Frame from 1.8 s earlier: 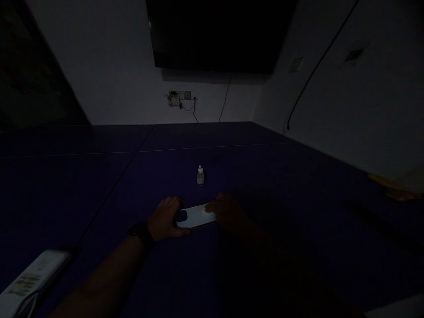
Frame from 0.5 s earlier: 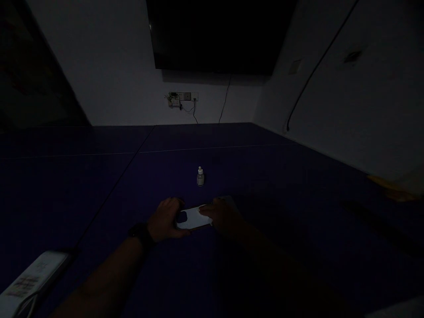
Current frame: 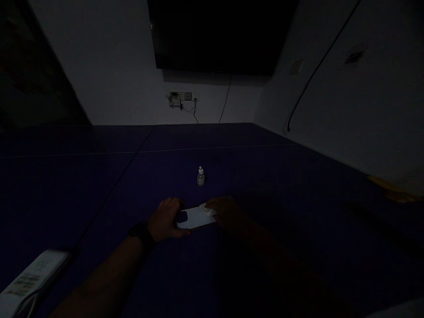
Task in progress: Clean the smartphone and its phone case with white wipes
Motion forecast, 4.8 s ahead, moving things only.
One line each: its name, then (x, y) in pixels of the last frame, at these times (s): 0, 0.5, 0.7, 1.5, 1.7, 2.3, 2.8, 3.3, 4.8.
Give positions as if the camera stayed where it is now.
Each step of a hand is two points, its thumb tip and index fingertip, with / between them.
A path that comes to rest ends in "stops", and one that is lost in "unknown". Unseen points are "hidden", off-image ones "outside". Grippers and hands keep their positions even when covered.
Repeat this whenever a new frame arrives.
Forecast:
white wipe: (209, 210) (206, 217) (207, 218) (209, 214) (206, 218) (211, 208) (208, 211) (208, 212) (211, 208)
right hand: (215, 216)/(204, 210) (209, 218)/(199, 217) (211, 219)/(200, 218) (211, 218)/(202, 215) (209, 219)/(199, 218) (212, 215)/(205, 214) (209, 217)/(201, 215) (211, 218)/(201, 218) (211, 215)/(203, 213)

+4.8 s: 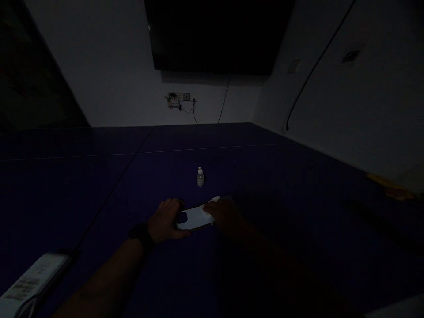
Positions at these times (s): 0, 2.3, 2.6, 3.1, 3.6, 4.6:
white wipe: (211, 208) (213, 207) (206, 214) (201, 213) (203, 213) (206, 210)
right hand: (211, 216)/(203, 213) (215, 217)/(209, 217) (208, 225)/(197, 224) (205, 225)/(193, 225) (210, 225)/(199, 228) (213, 220)/(202, 224)

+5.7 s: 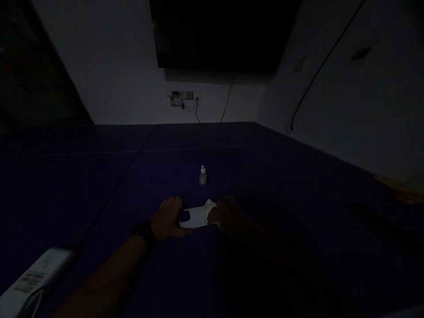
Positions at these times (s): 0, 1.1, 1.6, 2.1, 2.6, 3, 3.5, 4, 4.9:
white wipe: (209, 210) (217, 206) (217, 206) (216, 208) (215, 210) (215, 209) (218, 206) (216, 211) (205, 203)
left hand: (191, 234)/(188, 209) (191, 235)/(188, 209) (191, 235)/(188, 210) (191, 235)/(188, 210) (191, 235)/(189, 209) (191, 235)/(188, 208) (191, 235)/(188, 209) (191, 235)/(188, 210) (192, 239)/(190, 195)
right hand: (218, 221)/(208, 224) (222, 215)/(214, 217) (222, 218)/(216, 219) unknown

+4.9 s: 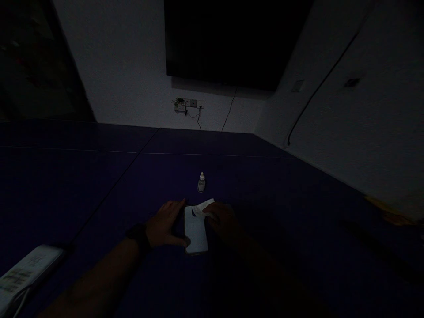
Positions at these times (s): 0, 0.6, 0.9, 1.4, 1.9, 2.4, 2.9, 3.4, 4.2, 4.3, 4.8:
white wipe: (202, 209) (197, 216) (197, 218) (195, 220) (196, 220) (196, 220) (196, 225) (201, 232) (195, 231) (195, 219) (196, 220)
left hand: (186, 246)/(188, 201) (186, 260)/(187, 200) (188, 263)/(189, 202) (188, 268)/(190, 203) (188, 266)/(190, 203) (188, 268)/(190, 204) (189, 270)/(191, 203) (190, 271)/(191, 202) (192, 269)/(190, 201) stops
right hand: (209, 220)/(201, 215) (201, 228)/(190, 213) (200, 229)/(189, 218) (200, 227)/(190, 220) (202, 222)/(191, 216) (204, 225)/(191, 219) (200, 224)/(189, 220) (204, 231)/(191, 227) (197, 228)/(189, 224) (198, 222)/(190, 217) (198, 222)/(191, 218)

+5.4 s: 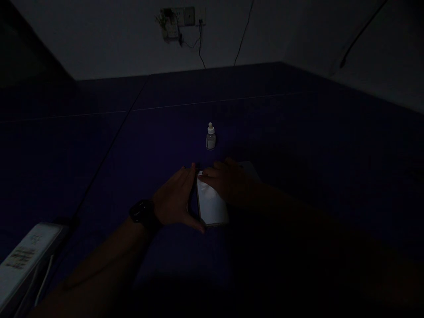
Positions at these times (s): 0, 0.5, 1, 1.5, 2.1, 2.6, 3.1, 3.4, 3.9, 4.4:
white wipe: (206, 185) (206, 187) (208, 194) (208, 196) (207, 200) (209, 205) (208, 195) (210, 206) (211, 197) (215, 209)
right hand: (209, 185)/(201, 182) (210, 190)/(198, 184) (212, 196)/(199, 190) (214, 195)/(201, 190) (209, 202)/(200, 195) (212, 206)/(203, 200) (214, 202)/(200, 192) (217, 212)/(202, 203) (219, 207)/(201, 195) (222, 213)/(202, 202)

